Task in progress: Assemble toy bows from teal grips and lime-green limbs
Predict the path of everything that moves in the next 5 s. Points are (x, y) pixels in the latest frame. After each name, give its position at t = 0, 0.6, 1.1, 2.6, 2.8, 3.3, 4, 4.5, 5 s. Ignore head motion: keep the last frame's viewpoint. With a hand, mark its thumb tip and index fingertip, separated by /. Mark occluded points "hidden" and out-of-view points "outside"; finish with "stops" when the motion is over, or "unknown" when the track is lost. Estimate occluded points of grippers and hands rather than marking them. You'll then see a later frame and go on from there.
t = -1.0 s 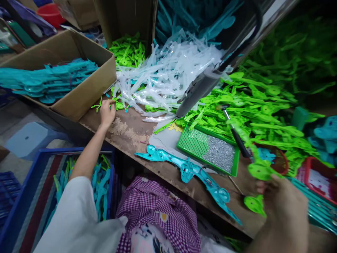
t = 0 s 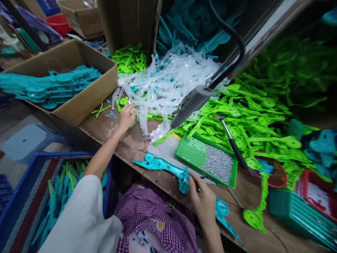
teal bow grip: (184, 179) (184, 179) (184, 179) (191, 181) (191, 184) (191, 184) (188, 179) stops
lime-green bow limb: (125, 105) (120, 123) (123, 132) (186, 164) (187, 169) (175, 161) (149, 150) stops
lime-green bow limb: hidden (120, 115) (119, 125) stops
left hand: (138, 109)/(137, 105) (123, 127)/(120, 123) (126, 140)/(123, 134) (151, 157)/(152, 156) (150, 153)/(153, 152) (151, 149)/(153, 148) (144, 166)/(144, 158) (145, 168)/(144, 164) (145, 167)/(143, 163)
right hand: (190, 179)/(188, 173) (175, 184)/(172, 178) (139, 153)/(134, 147) (203, 192)/(201, 189) (202, 191)/(199, 187) (190, 187)/(187, 183) (154, 168)/(153, 168) (155, 164)/(153, 165) (152, 167)/(149, 159)

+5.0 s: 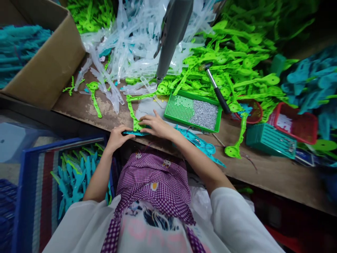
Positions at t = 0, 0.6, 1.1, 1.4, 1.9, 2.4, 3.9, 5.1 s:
lime-green bow limb: (133, 117) (132, 115) (139, 112) stops
lime-green bow limb: (241, 139) (241, 139) (241, 139) (241, 139) (241, 139) (241, 139) (220, 140) (222, 136)
slim metal tool: (219, 141) (219, 141) (219, 141) (219, 141) (219, 141) (224, 143) (237, 133) (237, 133)
left hand: (135, 134)/(133, 131) (135, 134)/(130, 130) (136, 134)/(132, 133) (153, 145)/(150, 141) (146, 113)/(143, 109) (231, 146)/(227, 142) (213, 137)/(213, 137) (132, 126)/(133, 126)
right hand: (140, 131)/(137, 126) (140, 128)/(135, 121) (154, 120)/(145, 113) (214, 140)/(210, 138) (253, 162)/(248, 158) (244, 149)/(240, 149) (226, 148)/(226, 150) (155, 126)/(151, 123)

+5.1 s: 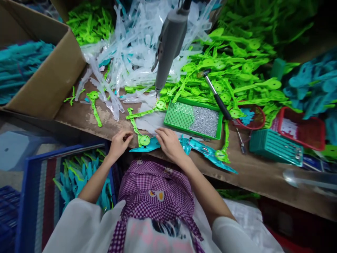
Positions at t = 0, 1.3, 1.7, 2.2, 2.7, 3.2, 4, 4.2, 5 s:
left hand: (131, 135)/(132, 135) (129, 122)/(130, 121) (136, 131)/(139, 128) (136, 131)/(138, 129) (137, 131)/(139, 129) (137, 132)/(139, 129) (133, 124)/(134, 116) stops
right hand: (154, 135)/(150, 131) (131, 122)/(134, 125) (133, 117)/(135, 121) (132, 118)/(135, 120) (133, 119)/(136, 120) (130, 122)/(134, 121) (133, 118)/(135, 118) stops

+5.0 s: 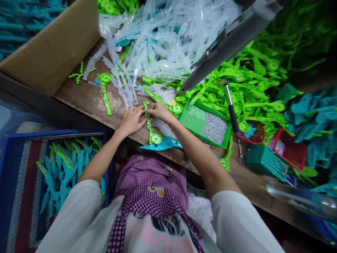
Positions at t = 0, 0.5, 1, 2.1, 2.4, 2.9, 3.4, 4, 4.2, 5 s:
left hand: (146, 119)/(147, 111) (145, 119)/(146, 111) (146, 117)/(148, 114) (148, 121)/(148, 104) (148, 121)/(148, 105) (149, 121)/(148, 105) (148, 121)/(147, 105) (144, 117)/(150, 110) (147, 112)/(151, 111) (146, 113)/(151, 111)
right hand: (146, 112)/(151, 113) (148, 110)/(149, 115) (147, 113)/(151, 113) (148, 110)/(151, 114) (148, 112)/(153, 113) (145, 114)/(151, 112) (145, 112)/(151, 112) (148, 117)/(148, 121) (145, 117)/(147, 122) (148, 123)/(149, 122)

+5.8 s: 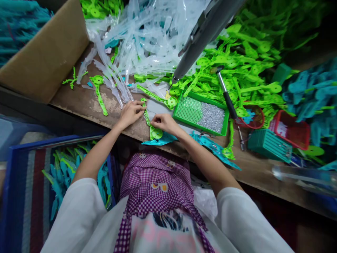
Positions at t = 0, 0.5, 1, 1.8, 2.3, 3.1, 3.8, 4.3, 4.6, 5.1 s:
thin metal spring with cord: (150, 122) (150, 122) (150, 121) (151, 120) (149, 119) (152, 121) (153, 123) (152, 125) (154, 128) (155, 128)
left hand: (143, 111)/(146, 109) (144, 111)/(147, 110) (144, 112)/(147, 109) (144, 115)/(147, 108) (145, 115)/(147, 109) (148, 115)/(147, 112) (147, 116)/(147, 112) (147, 116)/(147, 112) (148, 116)/(147, 111) (153, 124)/(154, 123)
right hand: (151, 123)/(152, 125) (150, 122)/(155, 124) (150, 123)/(153, 123) (150, 122)/(149, 117) (150, 123)/(147, 121) (154, 124)/(152, 115) (154, 129)/(152, 122) (156, 130)/(150, 125) (157, 134)/(154, 132) (160, 135)/(154, 131)

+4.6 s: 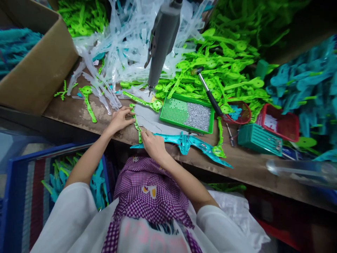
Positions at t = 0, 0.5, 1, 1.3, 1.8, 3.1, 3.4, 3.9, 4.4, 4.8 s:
thin metal spring with cord: (141, 131) (141, 130) (142, 129) (142, 129) (147, 132) (153, 134) (157, 136) (158, 134) (163, 136) (164, 136)
left hand: (134, 119)/(134, 115) (138, 127)/(139, 126) (138, 131)/(139, 130) (138, 130)/(138, 130) (137, 130)/(144, 133) (140, 137)/(150, 139) (141, 137)/(150, 140) (146, 140)/(150, 145) (147, 140)/(147, 144) (145, 138)/(149, 142)
right hand: (143, 137)/(141, 134) (145, 137)/(141, 133) (149, 138)/(145, 134) (149, 138)/(144, 135) (153, 141)/(147, 137) (156, 137)/(155, 136) (161, 136)/(161, 137) (161, 135)/(161, 137) (170, 136)/(169, 137) (173, 137)/(171, 136)

